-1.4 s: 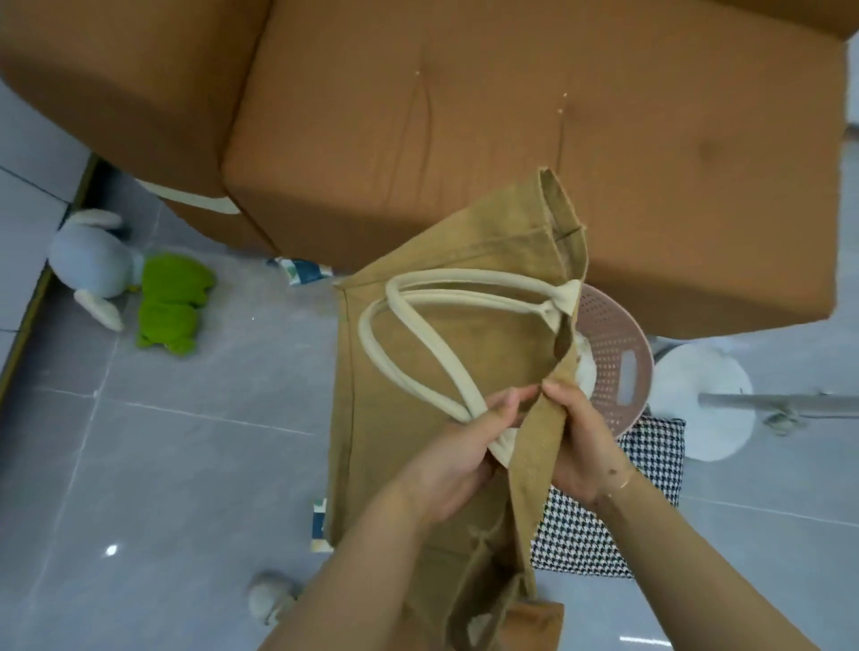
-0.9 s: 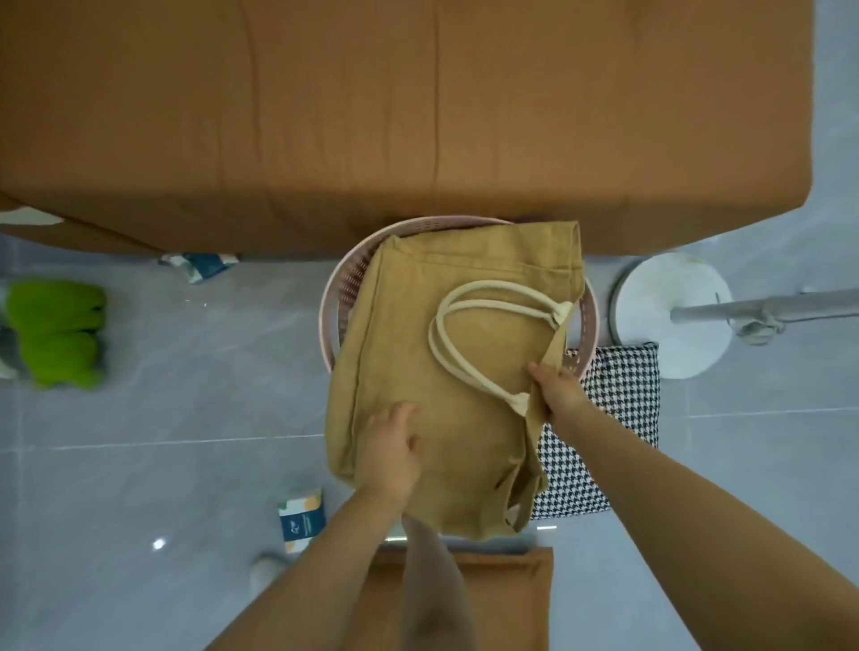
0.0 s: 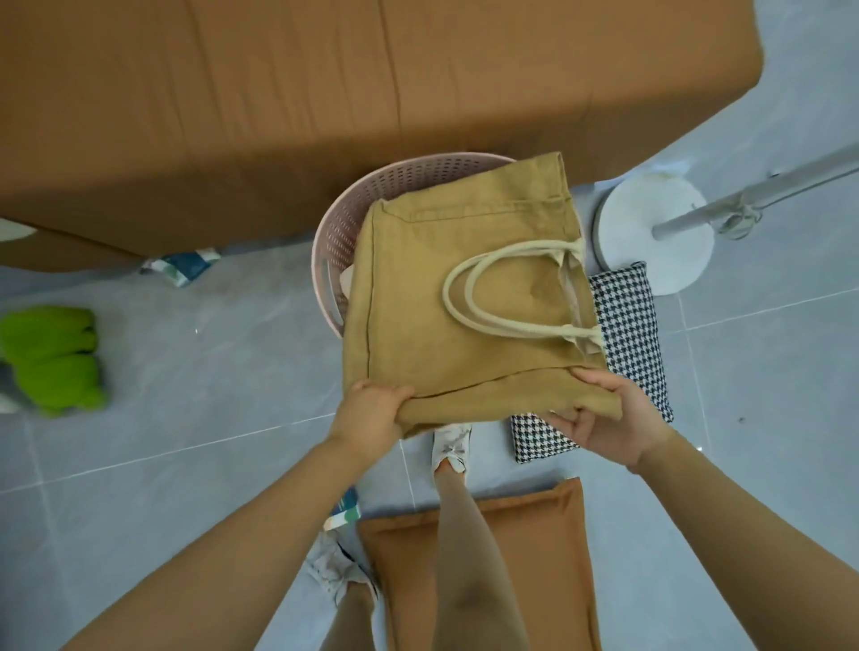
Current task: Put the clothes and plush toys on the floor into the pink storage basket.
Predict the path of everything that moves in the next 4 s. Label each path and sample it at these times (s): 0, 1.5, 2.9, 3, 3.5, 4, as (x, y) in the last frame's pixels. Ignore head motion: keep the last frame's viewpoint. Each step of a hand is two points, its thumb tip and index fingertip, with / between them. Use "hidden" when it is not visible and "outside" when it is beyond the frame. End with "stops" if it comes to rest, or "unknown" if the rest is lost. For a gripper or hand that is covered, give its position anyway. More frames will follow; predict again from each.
tan canvas tote bag: (472, 302) (441, 259) (420, 280) stops
left hand: (396, 414)/(419, 387) (441, 334)/(411, 257) (95, 457)/(90, 445) outside outside outside
right hand: (563, 373)/(539, 366) (456, 317)/(468, 246) (212, 439)/(207, 433) (132, 463)/(133, 456) outside outside

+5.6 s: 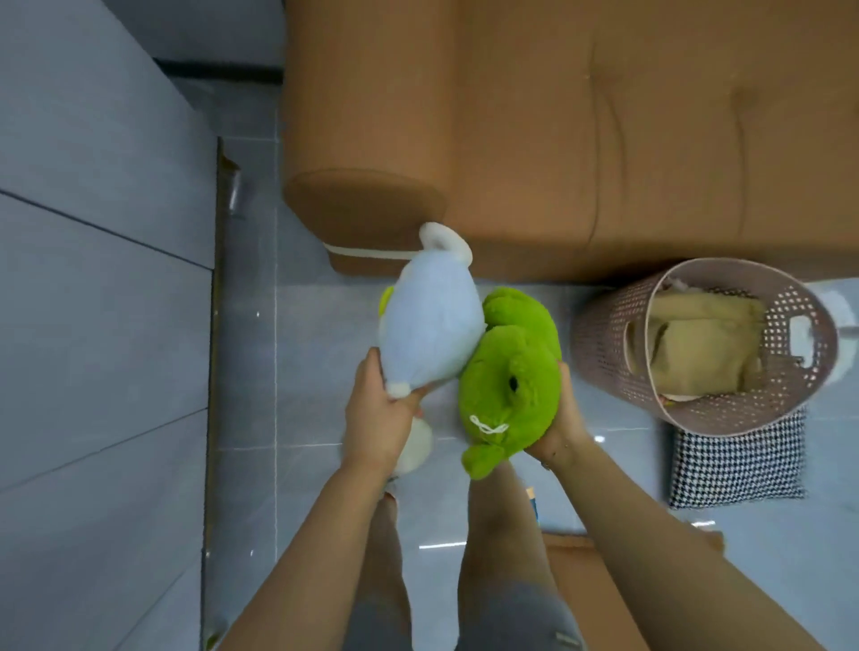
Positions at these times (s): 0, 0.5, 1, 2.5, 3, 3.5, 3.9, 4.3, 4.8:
pink storage basket: (711, 346) (711, 346) (711, 346) (711, 346) (652, 340) (543, 346) (513, 360) (515, 390) (462, 540)
blue and white plush toy: (429, 319) (661, 301) (789, 302) (401, 426) stops
green frog plush toy: (510, 376) (626, 368) (704, 362) (548, 347) stops
left hand: (440, 381)/(409, 358) (664, 357)/(636, 331) (752, 335)/(761, 319) (665, 353)/(634, 325) (644, 374)/(627, 358) (525, 430)/(509, 411) (468, 441)/(459, 428) (446, 494)/(465, 490) outside

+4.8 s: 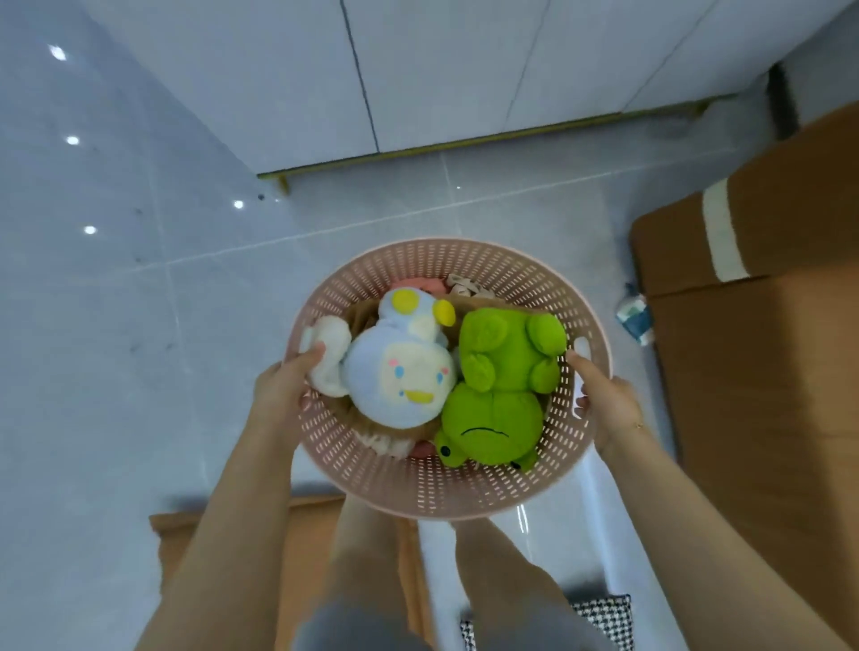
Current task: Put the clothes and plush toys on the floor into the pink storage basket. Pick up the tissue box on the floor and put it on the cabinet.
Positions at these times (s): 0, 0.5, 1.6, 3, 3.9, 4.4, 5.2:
pink storage basket: (450, 378) (223, 354) (77, 181) (123, 153) stops
left hand: (331, 348)/(329, 352) outside/(27, 384) outside outside (117, 319)/(147, 324) (308, 412)/(323, 416) (465, 392)/(467, 397)
right hand: (570, 348)/(582, 369) (242, 263)/(256, 276) outside outside (185, 417)/(194, 406) (335, 515)/(341, 506) (426, 426)/(466, 457)

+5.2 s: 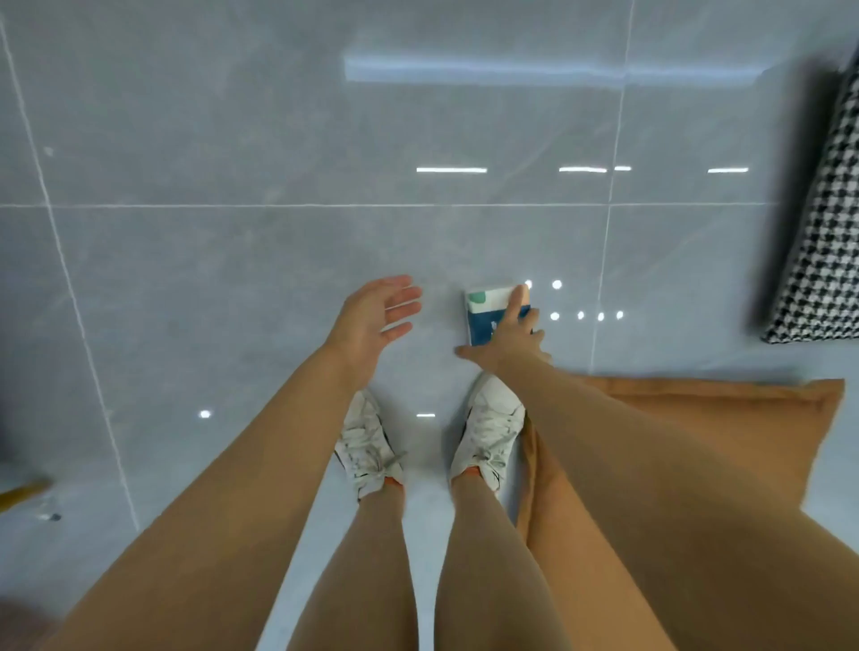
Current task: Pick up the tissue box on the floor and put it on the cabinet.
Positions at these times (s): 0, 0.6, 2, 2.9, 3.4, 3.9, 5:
full tissue pack: (497, 315) (478, 229) (286, 32) outside hidden hidden hidden
left hand: (399, 286)/(414, 279) (466, 164)/(484, 199) outside/(274, 25) outside unknown
right hand: (455, 350)/(525, 289) (446, 291)/(508, 210) outside outside unknown

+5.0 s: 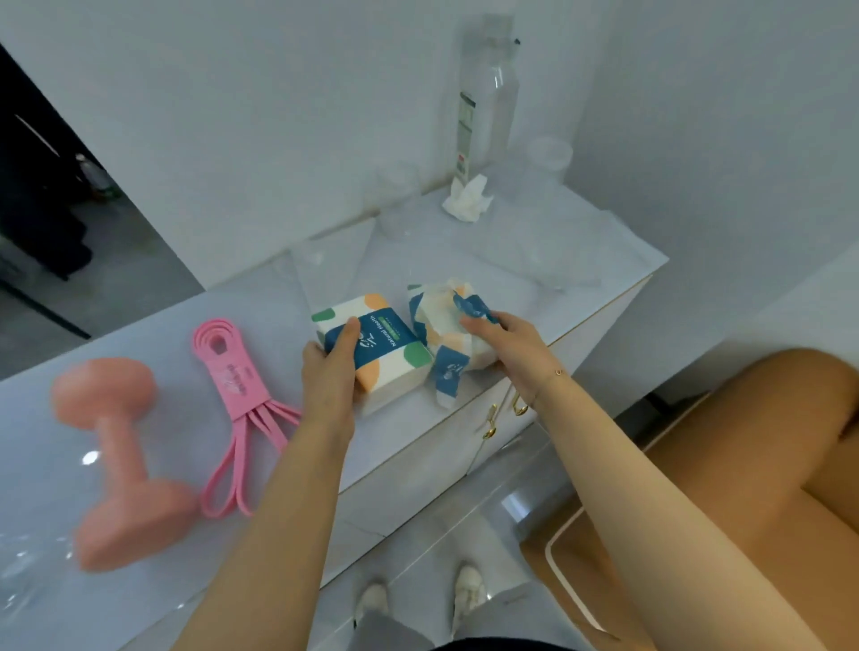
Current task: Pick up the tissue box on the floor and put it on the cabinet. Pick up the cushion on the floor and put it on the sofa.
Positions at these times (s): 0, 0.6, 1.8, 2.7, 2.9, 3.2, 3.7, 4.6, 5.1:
full tissue pack: (372, 348) (341, 310) (343, 488) hidden hidden hidden hidden hidden hidden
crumpled opened tissue pack: (452, 329) (394, 278) (414, 464) hidden hidden hidden hidden hidden hidden
left hand: (358, 321)/(346, 335) (391, 340)/(364, 287) outside outside outside outside outside outside outside
right hand: (458, 317)/(466, 317) (445, 316)/(467, 294) outside outside outside outside outside outside outside

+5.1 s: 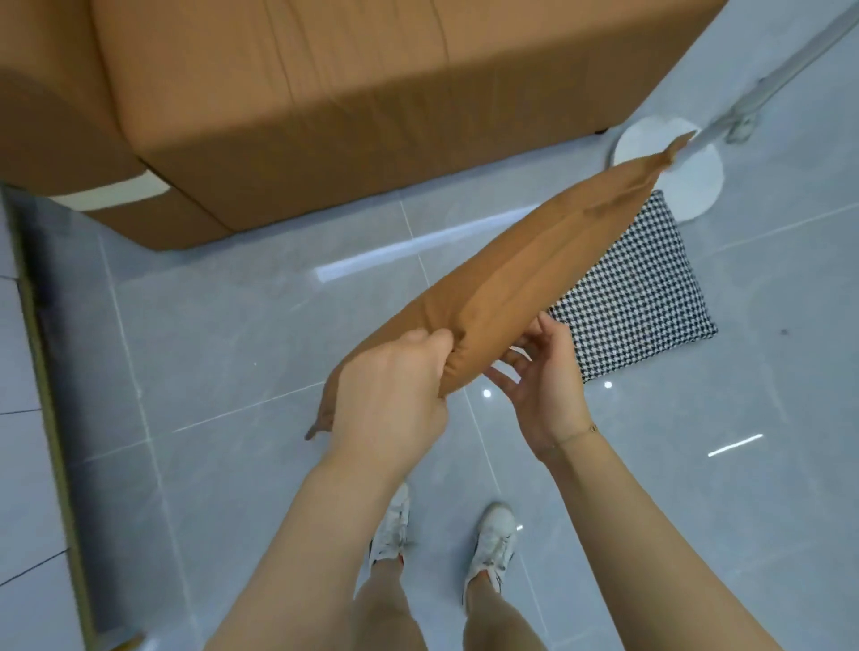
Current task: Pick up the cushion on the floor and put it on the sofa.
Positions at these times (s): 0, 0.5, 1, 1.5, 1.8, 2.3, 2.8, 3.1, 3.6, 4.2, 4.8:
orange cushion: (497, 289) (532, 268) (470, 266) (453, 313) (451, 308) (492, 282) (569, 232) (653, 219) hidden hidden hidden
houndstooth cushion: (638, 295) (638, 295) (638, 295) (637, 280) (639, 272) (660, 282) (748, 254) (833, 169) outside outside outside
left hand: (412, 404)/(429, 375) (577, 298)/(592, 287) (552, 295)/(549, 290) (545, 356)/(541, 350) (554, 352)/(547, 345) (568, 322)/(561, 311) (573, 305)/(509, 254) (745, 372)/(654, 284) unknown
right hand: (532, 314)/(514, 330) (631, 264)/(639, 249) (627, 286)/(615, 281) (582, 338)/(586, 373) (601, 332)/(611, 344) (723, 334)/(721, 316) outside outside unknown

